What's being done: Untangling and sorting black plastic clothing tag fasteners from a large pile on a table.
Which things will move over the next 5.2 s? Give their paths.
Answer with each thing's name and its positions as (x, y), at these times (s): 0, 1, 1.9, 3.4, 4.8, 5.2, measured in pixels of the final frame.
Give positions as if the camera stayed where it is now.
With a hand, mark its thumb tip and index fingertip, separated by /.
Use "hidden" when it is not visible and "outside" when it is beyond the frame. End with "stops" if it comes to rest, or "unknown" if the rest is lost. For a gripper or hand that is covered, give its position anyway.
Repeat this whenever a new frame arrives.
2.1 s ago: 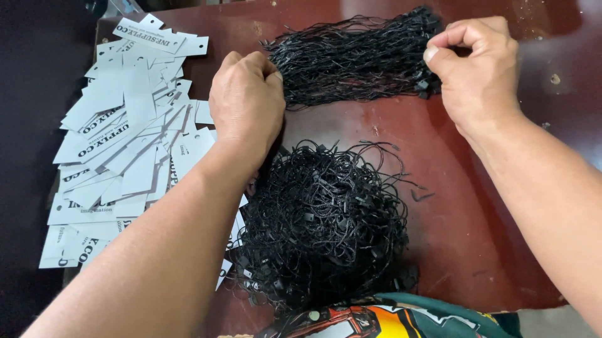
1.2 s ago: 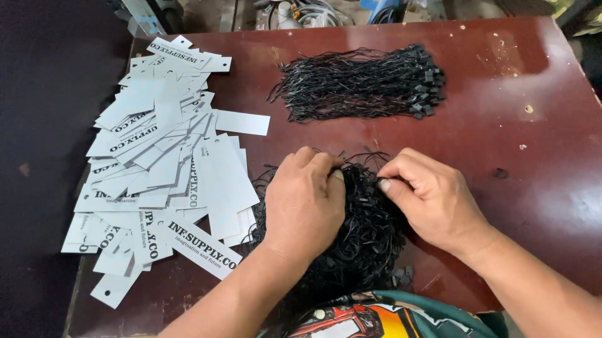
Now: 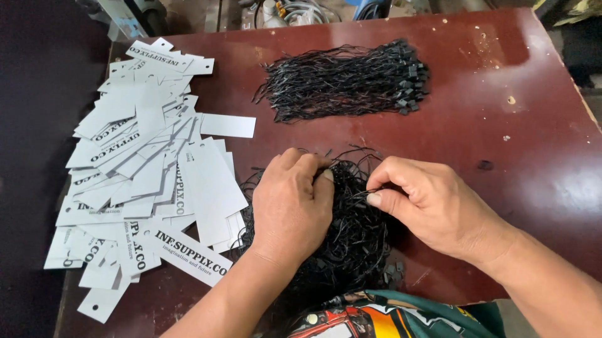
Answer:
tangled pile of black tag fasteners: (334, 230) (334, 230) (327, 220) stops
black string tag fastener: (357, 195) (398, 185) (447, 148) (360, 146) (350, 91) (348, 88)
left hand: (323, 174)/(326, 171) (394, 167)/(377, 126) (345, 208)/(359, 194) (282, 158)/(288, 172) (270, 98)/(273, 103) (269, 97)/(272, 103)
right hand: (372, 193)/(374, 193) (407, 181)/(407, 183) outside/(589, 40) (438, 132)/(446, 123) (426, 82)/(425, 79) (425, 79)/(422, 77)

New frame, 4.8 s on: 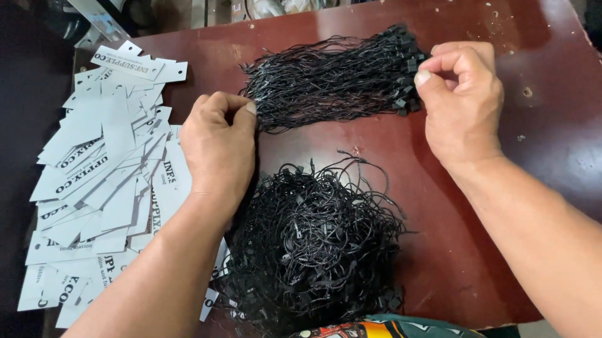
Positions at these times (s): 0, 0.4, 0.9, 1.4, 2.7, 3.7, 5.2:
tangled pile of black tag fasteners: (312, 246) (312, 246) (312, 246) (312, 246) (312, 246) (312, 246) (302, 237)
left hand: (247, 107)/(251, 112) (247, 105)/(252, 110) (250, 107)/(254, 113) (252, 107)/(257, 112) (312, 190)/(315, 181) (293, 190)/(287, 197) (389, 295)/(393, 242)
right hand: (425, 78)/(424, 75) (424, 73)/(420, 72) (421, 74)/(418, 73) (423, 73)/(418, 69) (383, 171)/(368, 163) (356, 168)/(342, 162) (389, 173)/(381, 163)

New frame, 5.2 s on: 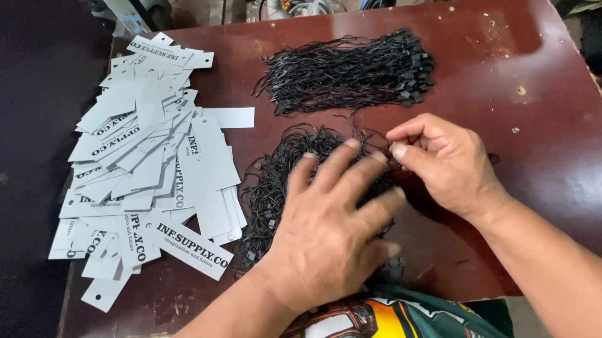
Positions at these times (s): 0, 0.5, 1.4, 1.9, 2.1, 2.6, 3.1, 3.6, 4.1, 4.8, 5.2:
tangled pile of black tag fasteners: (315, 202) (312, 203) (311, 203) (309, 211) (306, 215) (301, 217) (307, 217) stops
black string tag fastener: hidden hidden hidden hidden (382, 183) (407, 156) (413, 139) (430, 148) (448, 154) (343, 104) (344, 80)
left hand: (394, 255)/(399, 204) (396, 221)/(390, 216) (367, 197)/(337, 154) (369, 204)/(329, 157) (369, 209)/(323, 162) (390, 174)/(375, 181) (387, 160)/(380, 151) (446, 186)/(430, 153) (437, 200)/(443, 212) (268, 107)/(264, 125) (265, 89)/(269, 93)
right hand: (395, 152)/(388, 143) (405, 143)/(398, 135) (406, 249)/(410, 212) (405, 193)/(395, 165) (399, 181)/(398, 179) (439, 140)/(433, 130) (449, 112)/(442, 105) (447, 136)/(439, 132) (484, 110)/(482, 98) (424, 92)/(423, 92) (422, 63)/(424, 64)

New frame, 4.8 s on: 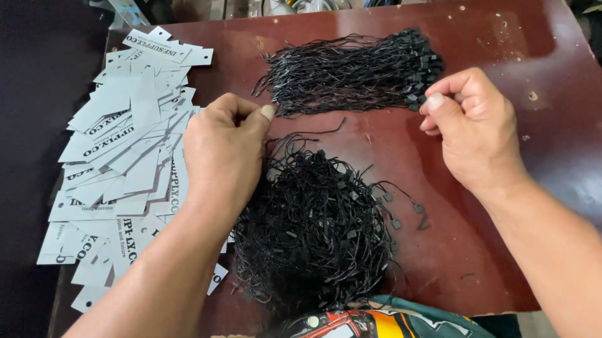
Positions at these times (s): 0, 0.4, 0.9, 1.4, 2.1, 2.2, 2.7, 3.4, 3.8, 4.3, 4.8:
black string tag fastener: (348, 107) (349, 81) (345, 80) (351, 83) hidden hidden hidden hidden hidden hidden hidden
black string tag fastener: hidden hidden hidden hidden hidden hidden hidden (387, 233) (423, 202) (476, 122) (355, 78)
left hand: (269, 109)/(264, 128) (266, 89)/(271, 94) (266, 86)/(268, 92) (272, 89)/(274, 96) (258, 88)/(258, 77) (268, 102)/(268, 87) (337, 170)/(338, 167) (329, 168)/(333, 161) (424, 233)/(422, 195) (371, 169)/(362, 181) (275, 83)/(276, 90)
right hand: (433, 96)/(432, 96) (433, 65)/(435, 66) (427, 72)/(425, 73) (433, 70)/(432, 69) (461, 79)/(455, 60) (431, 129)/(423, 119) (402, 206)/(409, 215) (398, 227)/(408, 234) (435, 199)/(432, 189) unknown

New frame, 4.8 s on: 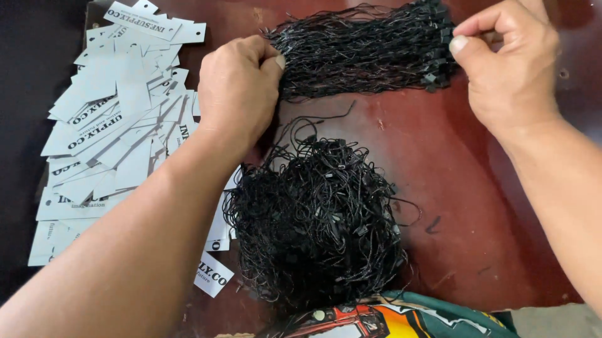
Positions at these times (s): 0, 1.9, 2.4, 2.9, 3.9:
black string tag fastener: hidden (506, 98) (463, 130) (454, 93) (369, 66)
left hand: (276, 60)/(278, 68) (399, 181)/(395, 194) (399, 184)/(383, 102) (345, 129)/(361, 137) (280, 76)/(278, 90)

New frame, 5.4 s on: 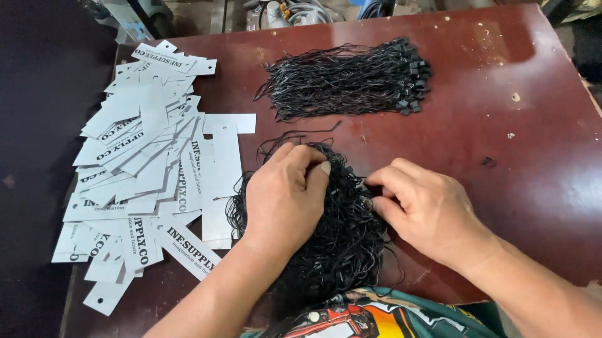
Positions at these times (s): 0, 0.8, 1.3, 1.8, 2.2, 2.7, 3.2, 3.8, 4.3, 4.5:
black string tag fastener: hidden (416, 147) (465, 121) (374, 111) (429, 159) (422, 151) (364, 156) (350, 120) (354, 85) (353, 84)
left hand: (324, 166)/(324, 168) (393, 180)/(388, 194) (332, 150)/(341, 122) (311, 133)/(308, 151) (283, 174)/(280, 197) (403, 174)/(409, 189) (336, 156)/(344, 165) (268, 105)/(269, 123) (286, 87)/(283, 91) (283, 90)/(279, 86)
right hand: (377, 198)/(374, 186) (446, 120)/(436, 112) (533, 99)/(493, 77) (444, 79)/(435, 74) (475, 111)/(465, 107) (436, 98)/(431, 93) (445, 90)/(441, 68) (436, 133)/(426, 137) (424, 78)/(423, 74) (422, 77)/(428, 71)

